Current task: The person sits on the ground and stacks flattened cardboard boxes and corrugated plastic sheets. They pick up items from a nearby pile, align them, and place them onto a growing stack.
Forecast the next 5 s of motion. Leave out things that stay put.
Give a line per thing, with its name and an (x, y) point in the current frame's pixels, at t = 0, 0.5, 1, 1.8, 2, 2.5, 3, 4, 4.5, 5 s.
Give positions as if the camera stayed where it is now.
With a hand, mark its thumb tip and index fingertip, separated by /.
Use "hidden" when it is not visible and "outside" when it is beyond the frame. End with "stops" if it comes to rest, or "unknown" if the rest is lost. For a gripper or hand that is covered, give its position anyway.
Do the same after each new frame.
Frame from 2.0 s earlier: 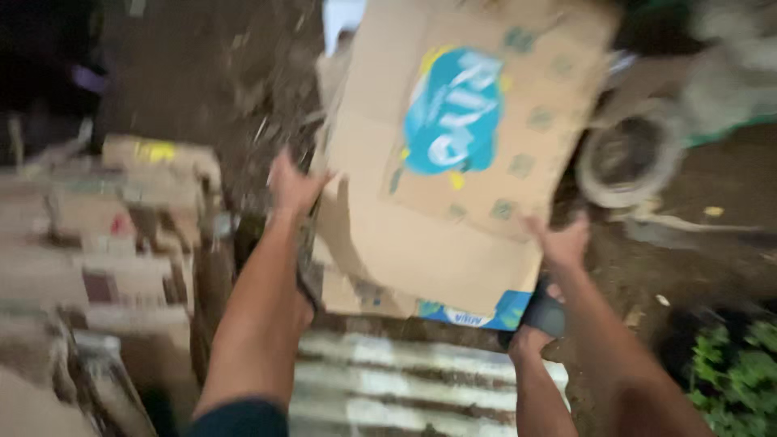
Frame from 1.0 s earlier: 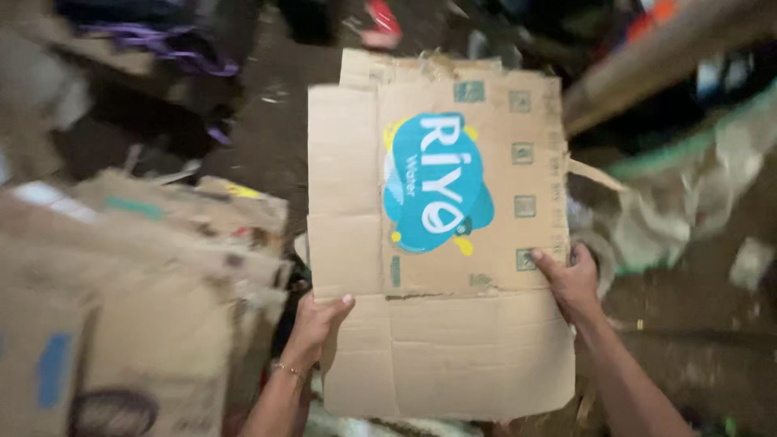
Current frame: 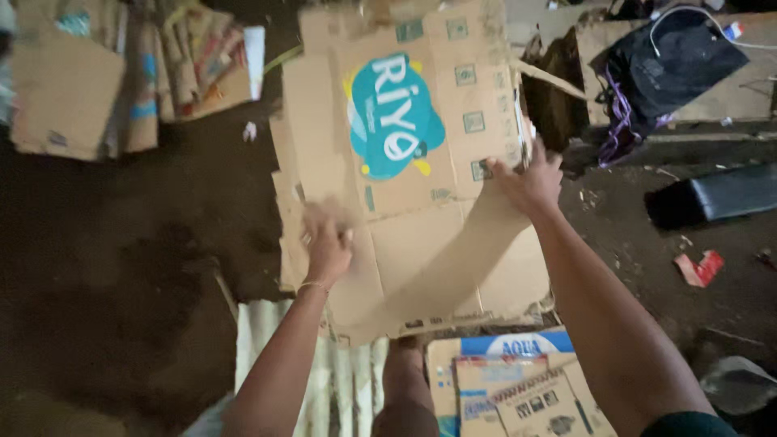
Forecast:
flattened Riyo Water cardboard boxes: (410, 172) (368, 158) (368, 158) (368, 158) (368, 158) (368, 158) (368, 158) (368, 158) (368, 158) hidden
bunch of flattened Sedaap and Aqua boxes: (516, 391) (516, 391) (516, 391) (525, 400) (520, 396) (522, 389) (528, 400) (595, 420) (741, 246) (435, 141)
left hand: (354, 227)/(333, 210) (474, 259)/(467, 226) (574, 392)/(586, 367) (524, 347)/(511, 330) (513, 356)/(507, 332) (495, 340)/(487, 331) (506, 344)/(498, 334) (563, 359)/(565, 345) (591, 184)/(592, 168) (317, 127)/(317, 128)
right hand: (496, 166)/(540, 139) (582, 301)/(588, 286) outside outside outside outside outside outside outside (554, 104)/(571, 101)

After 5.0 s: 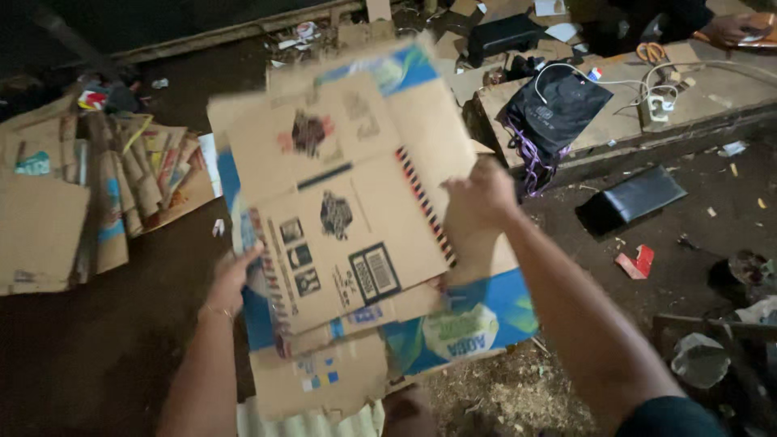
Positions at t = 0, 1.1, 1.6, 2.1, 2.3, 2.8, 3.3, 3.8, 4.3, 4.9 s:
left hand: (267, 239)/(269, 237) (435, 283)/(401, 248) (435, 297)/(389, 251) (428, 303)/(379, 256) (427, 302)/(378, 253) (428, 304)/(384, 253) (432, 307)/(389, 256) (451, 310)/(411, 263) (520, 342)/(485, 298) outside/(490, 404)
right hand: (453, 181)/(467, 174) (558, 332)/(557, 315) (548, 317)/(529, 298) (554, 318)/(546, 298) (550, 317)/(547, 299) (551, 320)/(547, 303) (560, 329)/(559, 313) (577, 328)/(562, 310) (618, 351)/(580, 329) outside/(570, 430)

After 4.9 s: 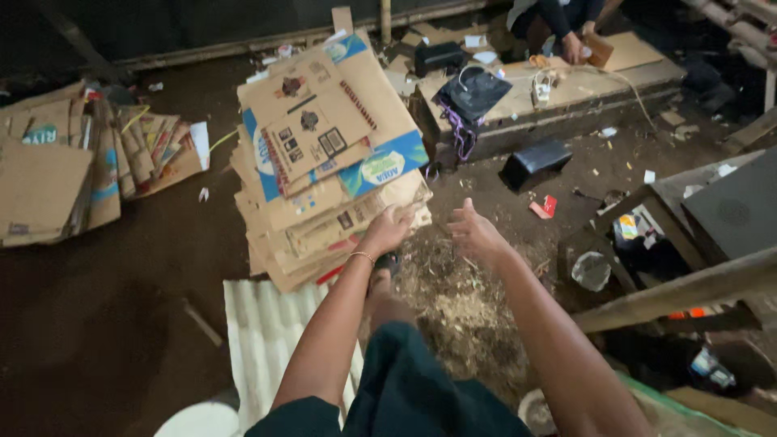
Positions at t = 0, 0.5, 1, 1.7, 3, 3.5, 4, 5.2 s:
white corrugated plastic sheet: (279, 358) (279, 358) (279, 358) (279, 358) (279, 358) (279, 358) (279, 358) (316, 403)
left hand: (419, 211)/(399, 199) (437, 233)/(434, 235) (406, 207)/(422, 221) (330, 344)/(375, 331) outside/(343, 424) outside/(333, 423) outside outside
right hand: (465, 196)/(448, 209) (465, 225)/(435, 239) (482, 198)/(451, 216) (569, 252)/(528, 257) (501, 310)/(470, 320) (463, 328)/(432, 342) (376, 366)/(366, 370) outside

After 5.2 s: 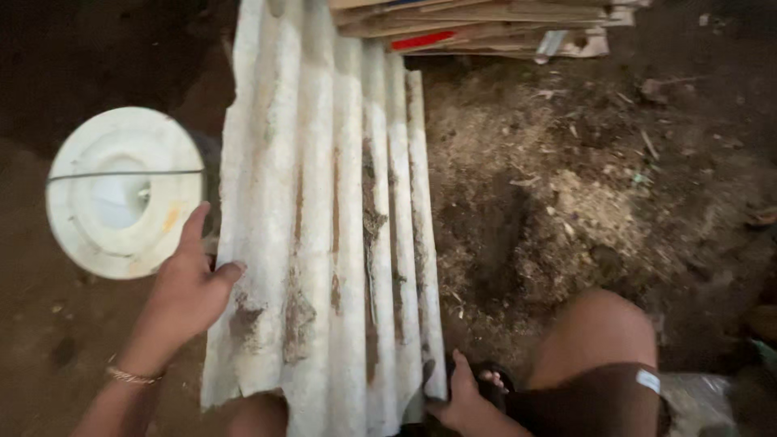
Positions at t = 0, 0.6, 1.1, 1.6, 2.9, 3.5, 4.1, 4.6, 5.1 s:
white corrugated plastic sheet: (328, 218) (441, 213) (577, 182) (537, 194) (528, 195) (554, 192) (556, 126) (571, 138) (525, 167)
left hand: (235, 268)/(196, 207) (405, 235)/(427, 220) (643, 290)/(640, 263) (601, 254)/(611, 246) (408, 236)/(409, 240) (665, 328)/(696, 274) (751, 190)/(758, 194) (762, 203)/outside (690, 272)/(714, 263)
right hand: (444, 354)/(427, 359) (651, 335)/(626, 334) outside (743, 320)/(675, 273) (659, 300)/(688, 312) (735, 322)/(736, 311) outside outside (722, 267)/(729, 266)

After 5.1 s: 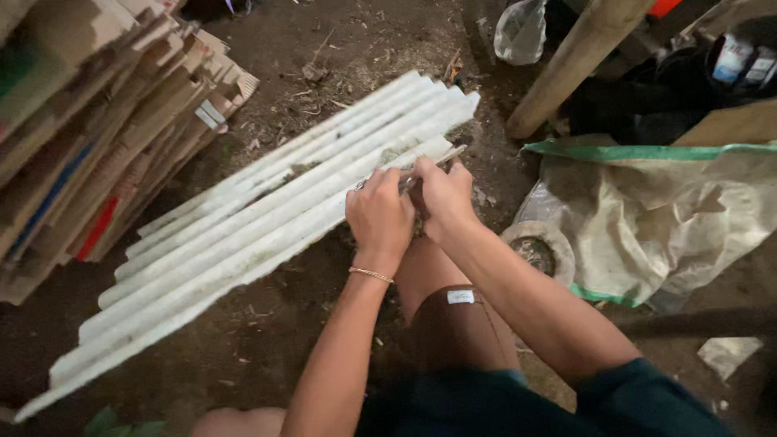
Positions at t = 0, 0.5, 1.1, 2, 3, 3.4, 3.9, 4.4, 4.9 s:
white corrugated plastic sheet: (273, 225) (318, 203) (316, 210) (326, 216) (379, 187) (388, 180) (383, 185) (373, 189) (387, 157)
left hand: (404, 193)/(406, 176) (207, 268)/(192, 253) (299, 289)/(253, 257) (232, 323)/(225, 330) (296, 296)/(273, 289) (312, 293)/(291, 282) (316, 297)/(297, 286) (310, 289)/(289, 279) (310, 233)/(282, 219)
right hand: (419, 166)/(425, 158) (443, 170)/(445, 158) (465, 177)/(461, 170) (447, 197)/(444, 200) (491, 169)/(494, 174) (500, 167)/(505, 166) (503, 170)/(508, 171) (491, 166)/(493, 170) (477, 136)/(481, 140)

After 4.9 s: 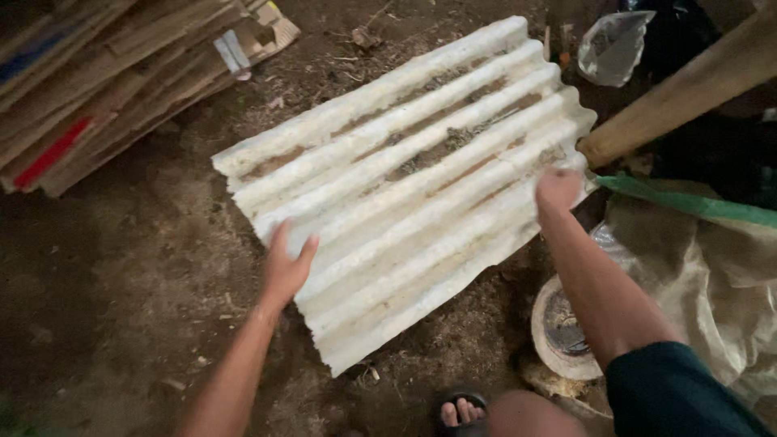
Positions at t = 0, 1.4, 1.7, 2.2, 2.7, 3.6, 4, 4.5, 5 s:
right hand: (547, 155)/(549, 162) (686, 153)/(483, 225) unknown

